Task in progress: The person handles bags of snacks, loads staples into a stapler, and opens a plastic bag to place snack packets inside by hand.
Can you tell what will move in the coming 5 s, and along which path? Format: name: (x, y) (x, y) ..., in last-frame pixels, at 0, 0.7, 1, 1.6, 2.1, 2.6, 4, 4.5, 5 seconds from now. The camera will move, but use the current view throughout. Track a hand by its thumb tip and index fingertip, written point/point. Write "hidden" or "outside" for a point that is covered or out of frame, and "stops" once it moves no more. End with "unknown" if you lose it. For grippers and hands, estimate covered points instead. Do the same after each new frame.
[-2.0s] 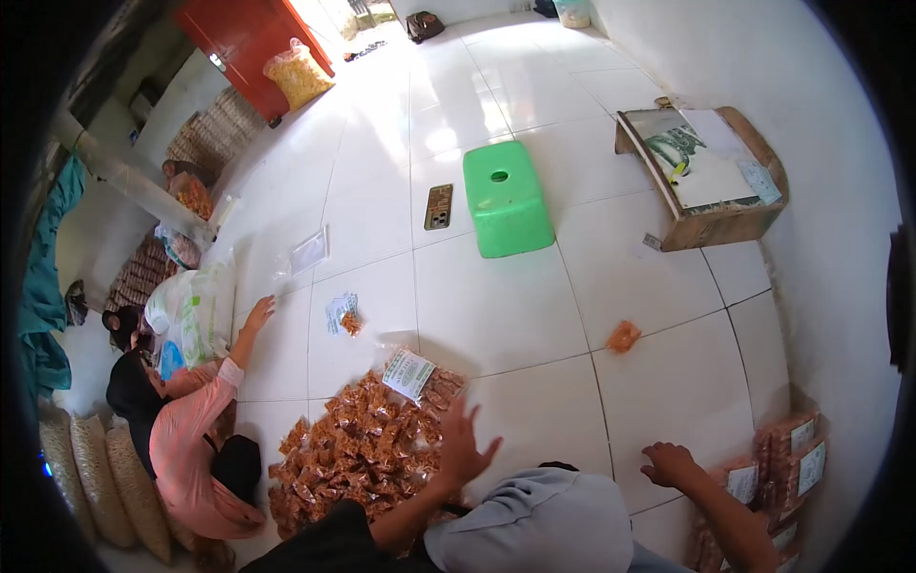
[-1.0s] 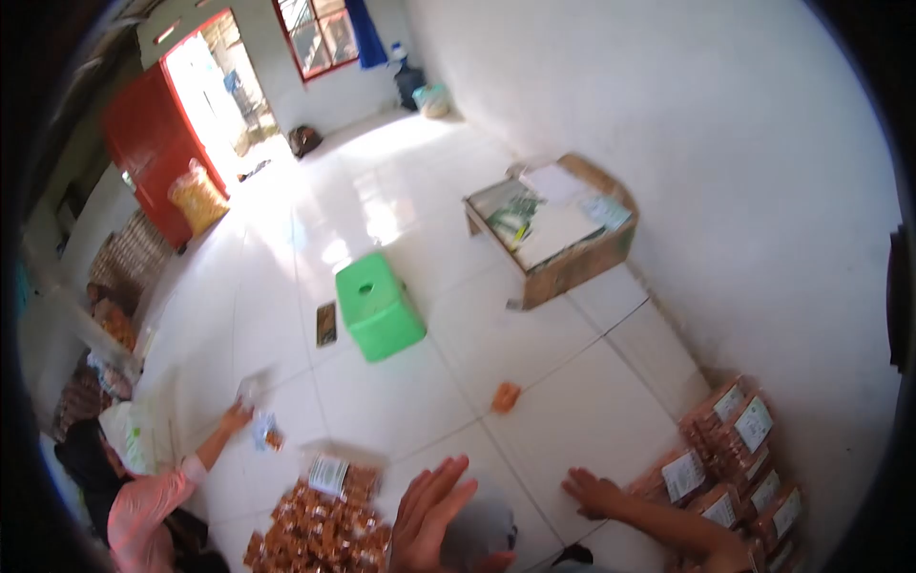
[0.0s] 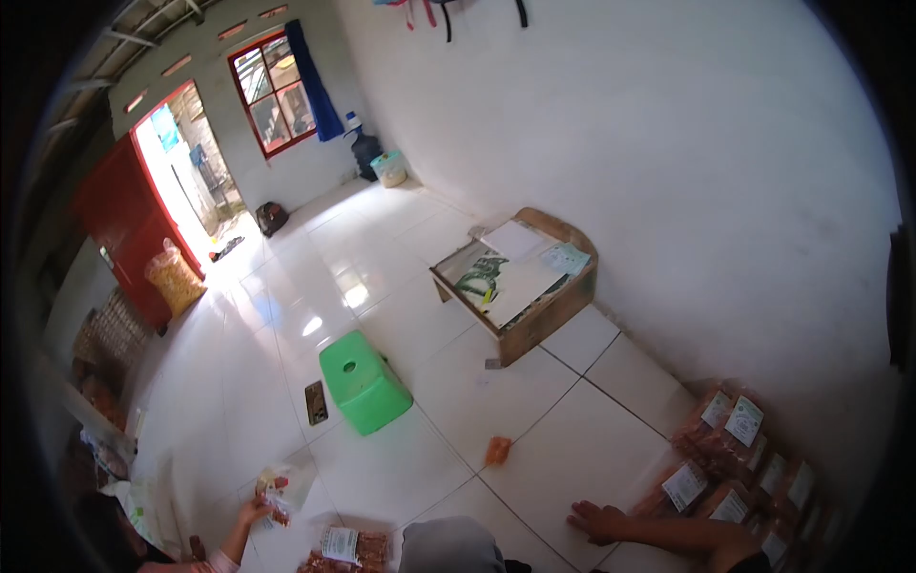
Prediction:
clear labeled bag of snack packets: (353, 547) (353, 547) (353, 547) (353, 547) (353, 547) (353, 547) (415, 471) (376, 467) (390, 464)
left hand: (260, 451)/(222, 422) (355, 526)/(341, 516) (335, 538)/(322, 544) (323, 538)/(323, 540) (321, 538)/(324, 541) (365, 511)/(356, 506) (400, 444)/(405, 446) (382, 466)/(388, 462) (402, 470)/(404, 464)
right hand: (589, 538)/(570, 518) (590, 539)/(570, 516) (591, 540)/(569, 516) (593, 538)/(570, 514) (590, 535)/(569, 513) (567, 523)/(552, 504) (428, 455)/(426, 433) (393, 463)/(392, 449) (413, 467)/(412, 460)

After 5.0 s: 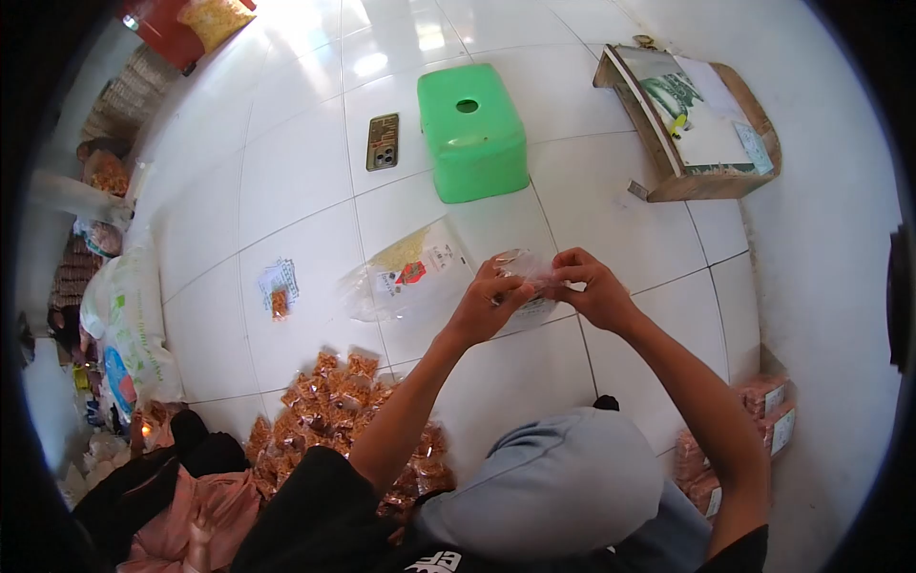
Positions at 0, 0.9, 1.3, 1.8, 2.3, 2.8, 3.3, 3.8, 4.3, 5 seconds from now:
clear labeled bag of snack packets: (527, 286) (683, 209) (738, 185) (741, 202) (771, 226) (768, 146) (743, 126) (697, 147) (702, 141) (656, 162)
green plastic stool: (472, 132) (472, 132) (471, 112) (492, 132) (513, 154) (513, 145) stops
left hand: (527, 294)/(531, 285) (551, 141)/(531, 104) (525, 130)/(498, 94) (510, 104)/(499, 84) (560, 67)/(553, 63) (737, 0)/(736, 7) (737, 149)/(761, 149) (687, 146)/(722, 153) (695, 146)/(722, 145) (644, 143)/(660, 153)
right hand: (548, 297)/(547, 284) (705, 214)/(700, 211) (753, 199)/(746, 199) (758, 216)/(754, 215) (787, 245)/(777, 250) (790, 188)/(781, 199) (763, 163)/(761, 171) (721, 178)/(725, 192) (745, 185)/(749, 198) (639, 163)/(669, 160)

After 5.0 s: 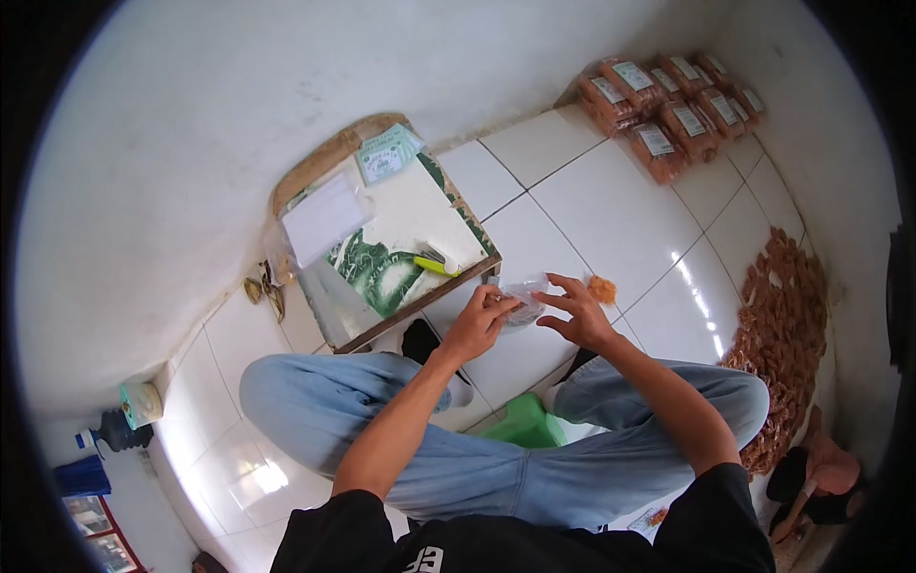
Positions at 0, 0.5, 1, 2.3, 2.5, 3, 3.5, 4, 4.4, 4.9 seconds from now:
clear labeled bag of snack packets: (522, 302) (510, 307) (505, 304) (503, 292) (504, 296) (506, 294) (513, 291) (517, 290) (510, 293) (503, 293)
left hand: (506, 318)/(518, 303) (496, 317)/(507, 308) (508, 321)/(503, 287) (492, 297)/(489, 286) (492, 300)/(490, 288) (492, 290)/(490, 284) (502, 295)/(499, 284) (503, 288)/(500, 285) (500, 296)/(496, 285) (497, 296)/(493, 283)
right hand: (542, 323)/(533, 295) (526, 323)/(519, 309) (526, 311)/(524, 304) (518, 296)/(517, 275) (520, 302)/(522, 286) (519, 290)/(520, 281) (524, 287)/(524, 280) (520, 293)/(529, 277) (521, 302)/(529, 285) (516, 295)/(513, 287)

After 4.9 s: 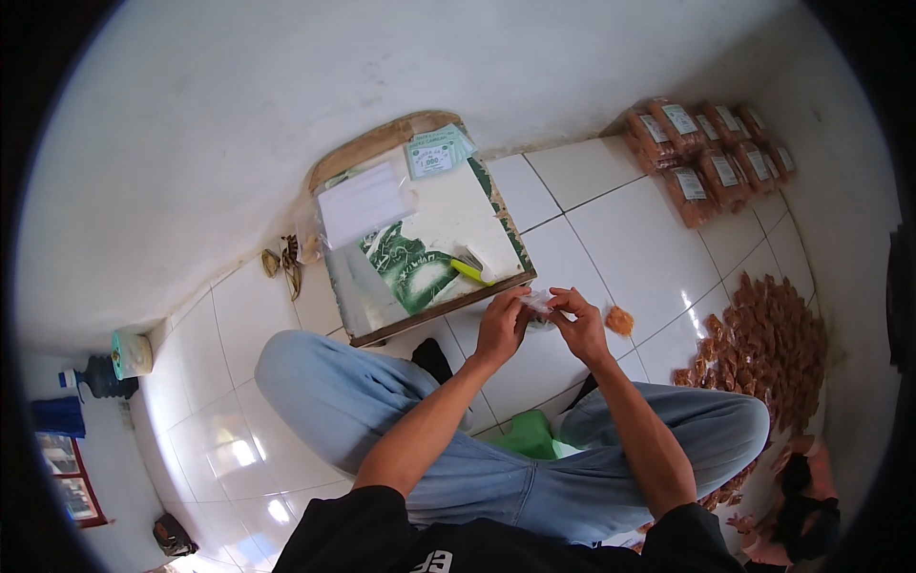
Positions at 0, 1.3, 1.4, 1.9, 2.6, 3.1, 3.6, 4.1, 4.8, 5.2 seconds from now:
clear labeled bag of snack packets: (537, 309) (546, 307) (541, 307) (543, 319) (505, 325) (513, 326) (512, 332) (515, 337) (533, 332) (535, 326)
left hand: (529, 311)/(529, 298) (536, 315)/(531, 311) (536, 317)/(531, 313) (534, 313)/(529, 308) (495, 326)/(492, 318) (502, 318)/(502, 316) (506, 319)/(503, 312) (504, 331)/(507, 323) (525, 340)/(529, 331) (524, 323)/(522, 320)
right hand: (549, 313)/(548, 304) (552, 316)/(556, 297) (551, 316)/(552, 298) (553, 305)/(552, 296) (511, 315)/(509, 311) (520, 308)/(519, 306) (519, 325)/(515, 316) (524, 332)/(519, 321) (538, 339)/(539, 331) (547, 323)/(542, 315)

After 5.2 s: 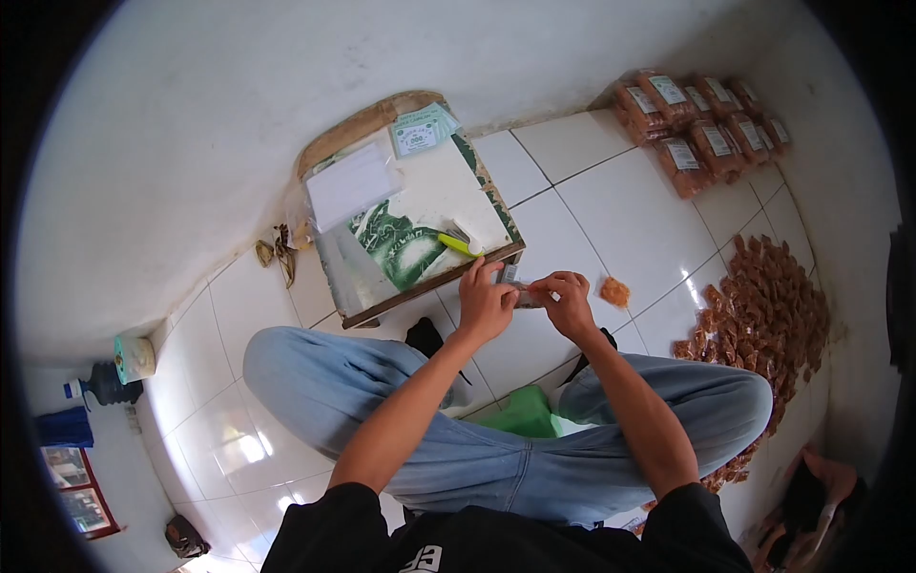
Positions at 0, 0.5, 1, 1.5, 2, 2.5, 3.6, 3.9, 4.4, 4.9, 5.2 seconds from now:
clear labeled bag of snack packets: (525, 297) (518, 301) (510, 306) (520, 308) (534, 301) (555, 312) (400, 249) (403, 249) stops
left hand: (514, 294)/(512, 291) (510, 305)/(496, 301) (500, 307)/(476, 305) (520, 324)/(522, 323) (544, 329)/(542, 328) (559, 327)/(558, 327) (420, 292)/(426, 293) (425, 291)/(426, 290) (431, 290)/(434, 293) stops
right hand: (537, 293)/(531, 285) (536, 315)/(523, 306) (532, 324)/(523, 316) (539, 335)/(533, 326) (559, 325)/(570, 316) (572, 322)/(573, 332) (439, 279)/(443, 292) (438, 285)/(444, 295) (442, 286)/(443, 291) (466, 269)/(477, 271) (456, 249)/(442, 228)

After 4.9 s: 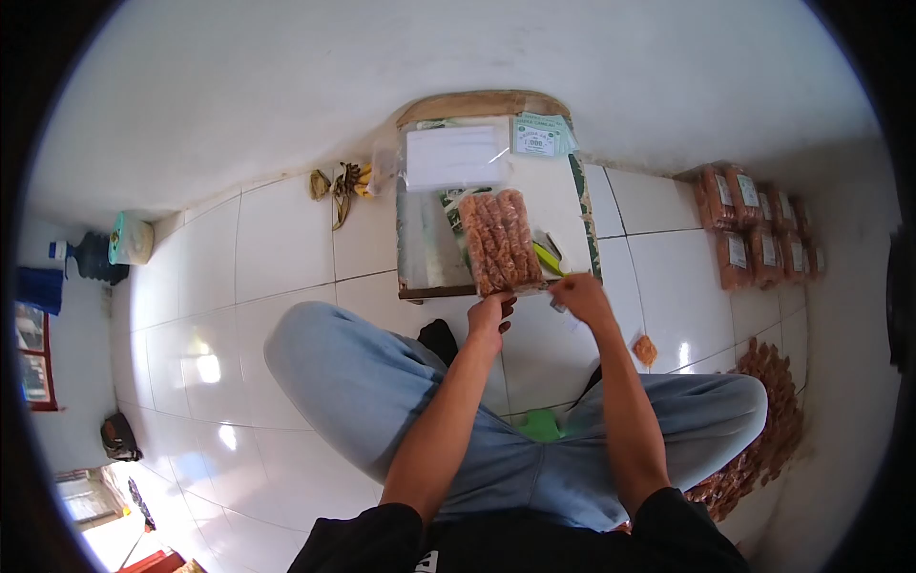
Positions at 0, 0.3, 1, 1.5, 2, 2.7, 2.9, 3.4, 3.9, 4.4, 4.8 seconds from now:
clear labeled bag of snack packets: (499, 242) (497, 242) (498, 244) (505, 244) (508, 245) (506, 243) (506, 243) (507, 241) (516, 239) (532, 239) (532, 239)
yellow-green stapler: (547, 256) (545, 255) (591, 312) (548, 315) (540, 311) (534, 308) (532, 309) (560, 313) (616, 282) (669, 273) (666, 280)
left hand: (509, 292)/(508, 294) (510, 294)/(509, 293) (526, 289)/(525, 290) (527, 288)/(524, 295) (524, 293)/(521, 295) (520, 294)/(519, 295) (517, 293)/(519, 291) (520, 291)/(518, 289) (515, 290)/(518, 294) (524, 295)/(523, 296) (648, 279)/(636, 255)
right hand: (549, 287)/(556, 291) (547, 264)/(540, 239) (590, 296)/(580, 297) (555, 299)/(541, 301) (542, 294)/(533, 302) (531, 292)/(527, 303) (529, 290)/(525, 301) (573, 297)/(547, 304) (623, 277)/(606, 264) (669, 275)/(669, 243) (672, 289)/(679, 259)

